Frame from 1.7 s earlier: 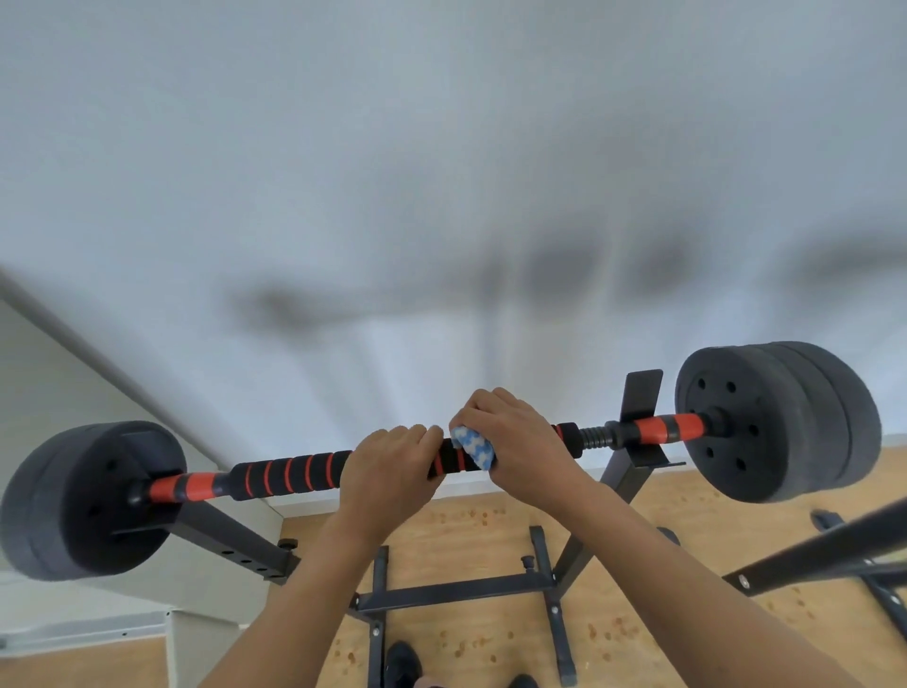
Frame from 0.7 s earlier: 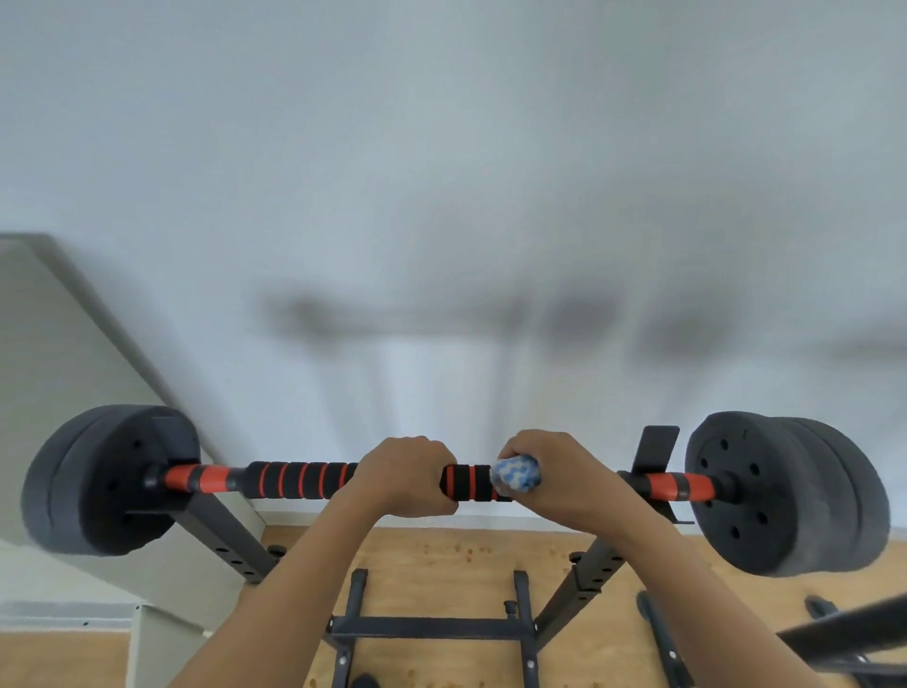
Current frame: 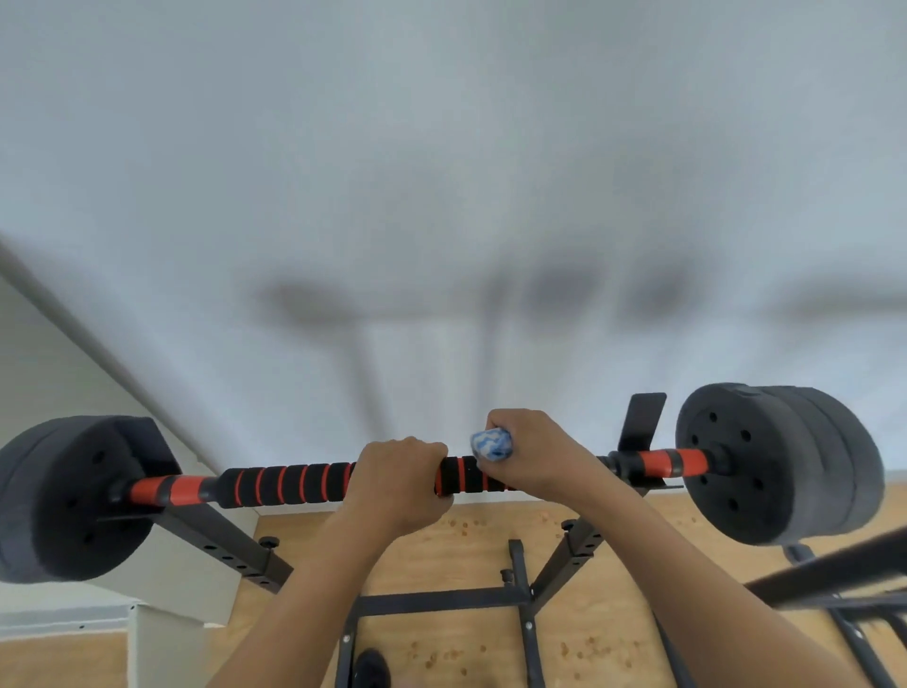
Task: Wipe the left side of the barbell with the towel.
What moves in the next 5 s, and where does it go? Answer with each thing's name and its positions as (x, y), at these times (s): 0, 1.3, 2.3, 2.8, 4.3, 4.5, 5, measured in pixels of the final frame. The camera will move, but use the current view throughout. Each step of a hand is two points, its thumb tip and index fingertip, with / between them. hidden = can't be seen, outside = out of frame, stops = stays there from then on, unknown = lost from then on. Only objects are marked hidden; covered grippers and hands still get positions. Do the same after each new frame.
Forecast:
left hand: (443, 483)/(429, 477) (434, 486)/(429, 485) (461, 495)/(443, 483) (430, 492)/(433, 491) (448, 495)/(434, 482) (442, 482)/(427, 483) (448, 487)/(438, 484)

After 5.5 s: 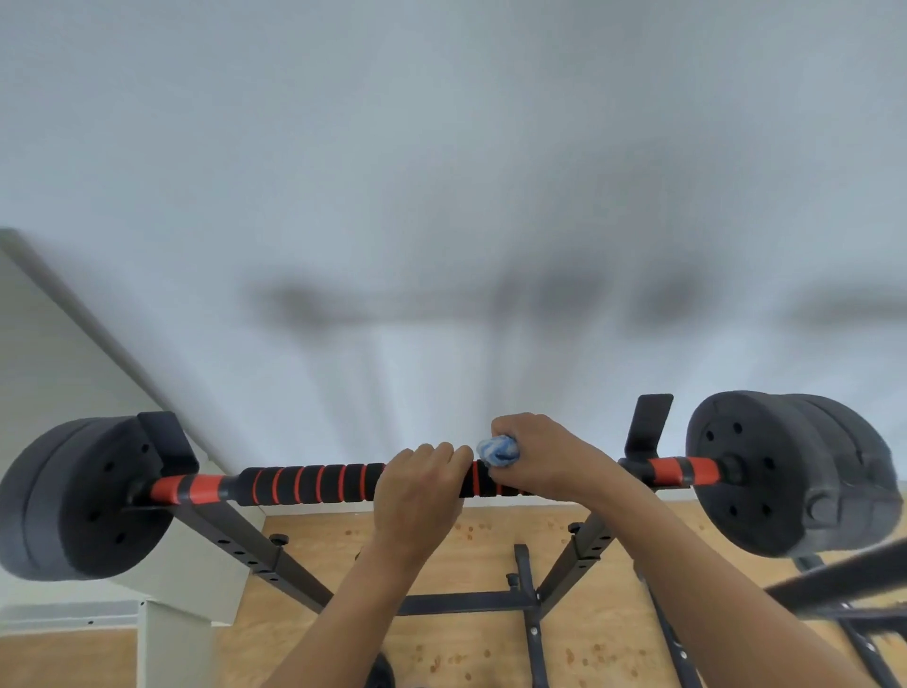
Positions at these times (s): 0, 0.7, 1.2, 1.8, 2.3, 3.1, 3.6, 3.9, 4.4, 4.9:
blue and white towel: (497, 451) (530, 438) (530, 450) (527, 442) (531, 452) (526, 446) stops
black and red barbell: (446, 481) (447, 478) (448, 468) stops
left hand: (430, 472)/(443, 483) (499, 487)/(490, 453) (505, 459)/(483, 457) (496, 465)/(485, 459) (489, 475)/(491, 471) (502, 467)/(490, 462) (514, 482)/(496, 471) (493, 469)/(492, 472) (514, 481)/(492, 471) (498, 462)/(485, 458)
right hand: (494, 462)/(513, 458) (526, 441)/(527, 453) (539, 453)/(513, 440) (533, 441)/(512, 435) (545, 452)/(513, 437) (538, 445)/(510, 429) stops

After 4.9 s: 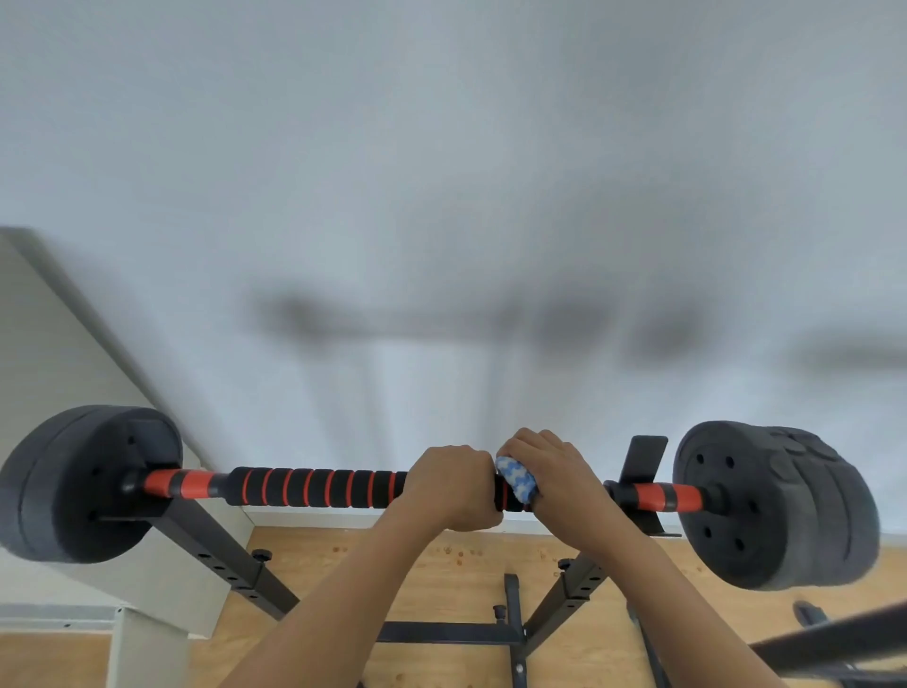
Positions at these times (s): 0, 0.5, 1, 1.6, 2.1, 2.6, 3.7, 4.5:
blue and white towel: (517, 479) (521, 482) (524, 498) (539, 479) (528, 473) stops
left hand: (487, 494)/(474, 489) (517, 510)/(495, 479) (490, 496)/(461, 495) (479, 488)/(466, 491) (491, 492)/(477, 490) (487, 509)/(473, 496) (491, 490)/(478, 493) (495, 489)/(484, 490)
right hand: (526, 481)/(497, 458) (529, 489)/(503, 459) (530, 502)/(496, 475) (544, 482)/(522, 473) (544, 477)/(517, 460) (545, 481)/(513, 464) (541, 491)/(516, 455) (543, 486)/(513, 454)

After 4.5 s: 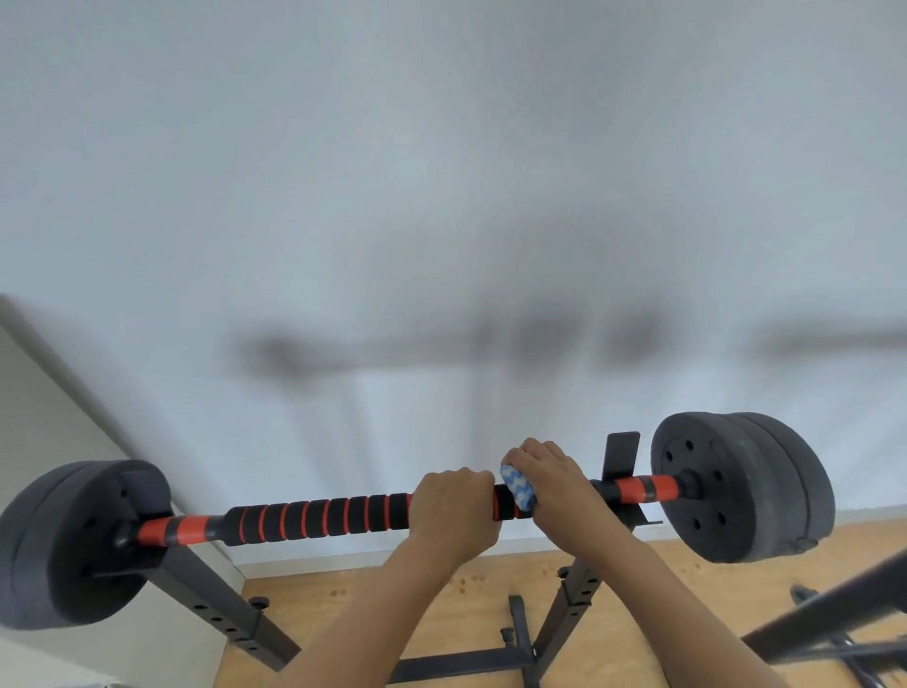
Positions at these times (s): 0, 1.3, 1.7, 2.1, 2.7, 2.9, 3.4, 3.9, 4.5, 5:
blue and white towel: (519, 487) (549, 495) (548, 484) (546, 479) (548, 490) (551, 507) (542, 487) (545, 486) (545, 494) (540, 492)
black and red barbell: (428, 509) (423, 510) (424, 512) (424, 527) (422, 525) (420, 525) (419, 519) (420, 527) stops
left hand: (487, 500)/(477, 502) (492, 524)/(480, 512) (489, 513)/(479, 502) (484, 540)/(482, 530) (468, 528)/(469, 523) (470, 525)/(473, 515) (486, 515)/(474, 503) (498, 548)/(474, 525) (459, 516)/(465, 490) (492, 535)/(482, 528)
right hand: (532, 492)/(500, 464) (540, 507)/(531, 497) (531, 490)/(549, 488) (535, 490)/(556, 493) (540, 504)/(554, 503) (542, 515)/(548, 509) (536, 492)/(547, 493) stops

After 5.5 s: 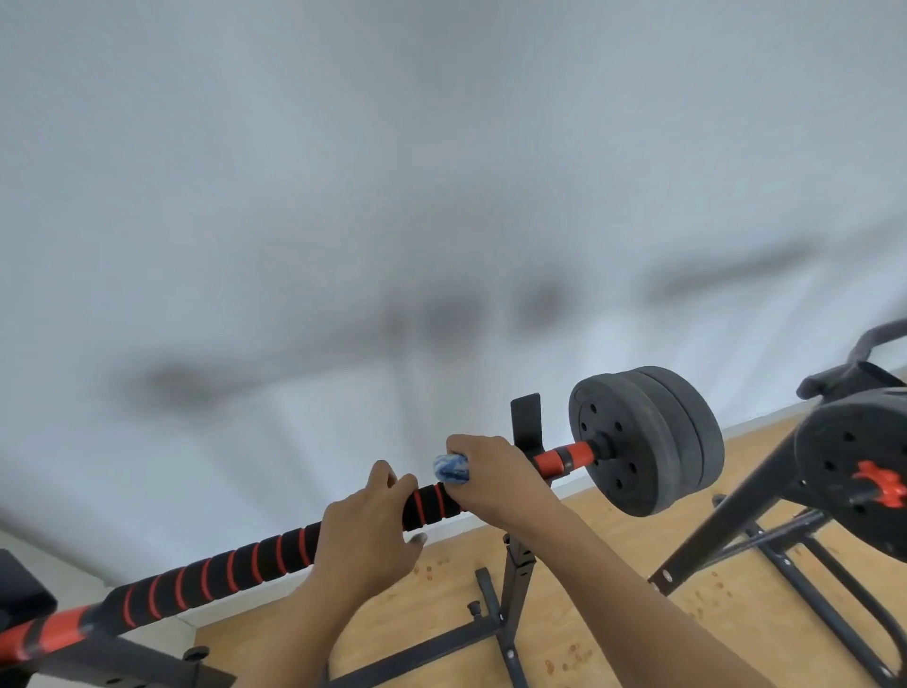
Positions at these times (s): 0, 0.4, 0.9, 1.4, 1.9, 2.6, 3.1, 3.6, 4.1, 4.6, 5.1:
blue and white towel: (452, 468) (447, 464) (455, 465) (455, 456) (476, 466) (482, 484) (472, 476) (466, 477) stops
black and red barbell: (340, 535) (346, 534) (347, 532) (348, 531) (347, 529) (345, 527) (347, 517) (348, 514) (351, 511) (350, 510) (343, 511)
left hand: (424, 525)/(409, 494) (420, 511)/(398, 514) (423, 515)/(412, 505) (438, 523)/(419, 514) (465, 501)/(418, 504) (461, 489)/(417, 500) (423, 459)/(414, 481) (417, 498)/(412, 496) (418, 444)/(410, 481) (412, 464)/(410, 480) (420, 454)/(413, 474)
right hand: (452, 473)/(458, 471) (452, 471)/(455, 468) (455, 472)/(462, 472) (448, 462)/(458, 461) (474, 468)/(466, 469) (479, 495)/(456, 467) (485, 480)/(449, 460) (476, 482)/(445, 454) stops

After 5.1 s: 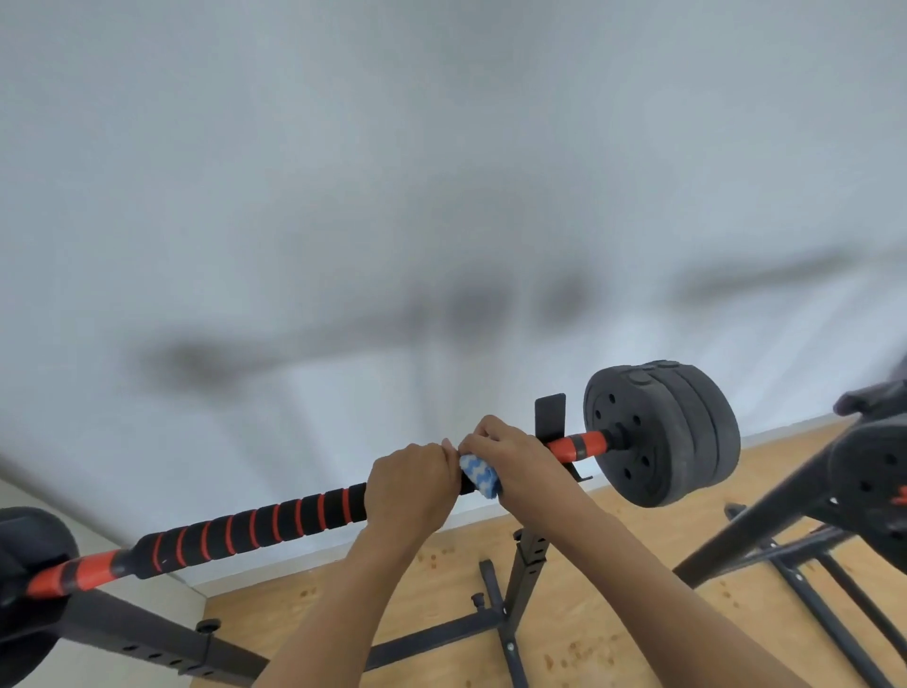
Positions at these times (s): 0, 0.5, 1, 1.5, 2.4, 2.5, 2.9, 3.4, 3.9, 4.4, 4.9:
blue and white towel: (479, 475) (477, 471) (486, 491) (509, 470) (507, 457) (503, 457) (495, 449) (498, 460) (493, 471) (490, 473) (492, 465)
black and red barbell: (360, 502) (363, 502) (361, 501) (363, 503) (360, 504) (363, 504) (363, 504) (357, 516) (360, 522) stops
left hand: (440, 449)/(431, 469) (437, 465)/(424, 504) (436, 451)/(429, 495) (472, 467)/(491, 451) (502, 466)/(491, 466) (504, 467)/(487, 469) (505, 466)/(485, 469) (498, 498)/(451, 496) (496, 505)/(457, 489) (467, 515)/(422, 495) (457, 529)/(434, 515)
right hand: (495, 477)/(468, 454) (491, 475)/(460, 449) (495, 494)/(464, 467) (509, 470)/(499, 466) (510, 464)/(498, 458) (499, 466)/(489, 458) (504, 461)/(493, 443) (505, 471)/(494, 457) (501, 483)/(494, 464) (507, 491)/(500, 467) (497, 479)/(499, 459)

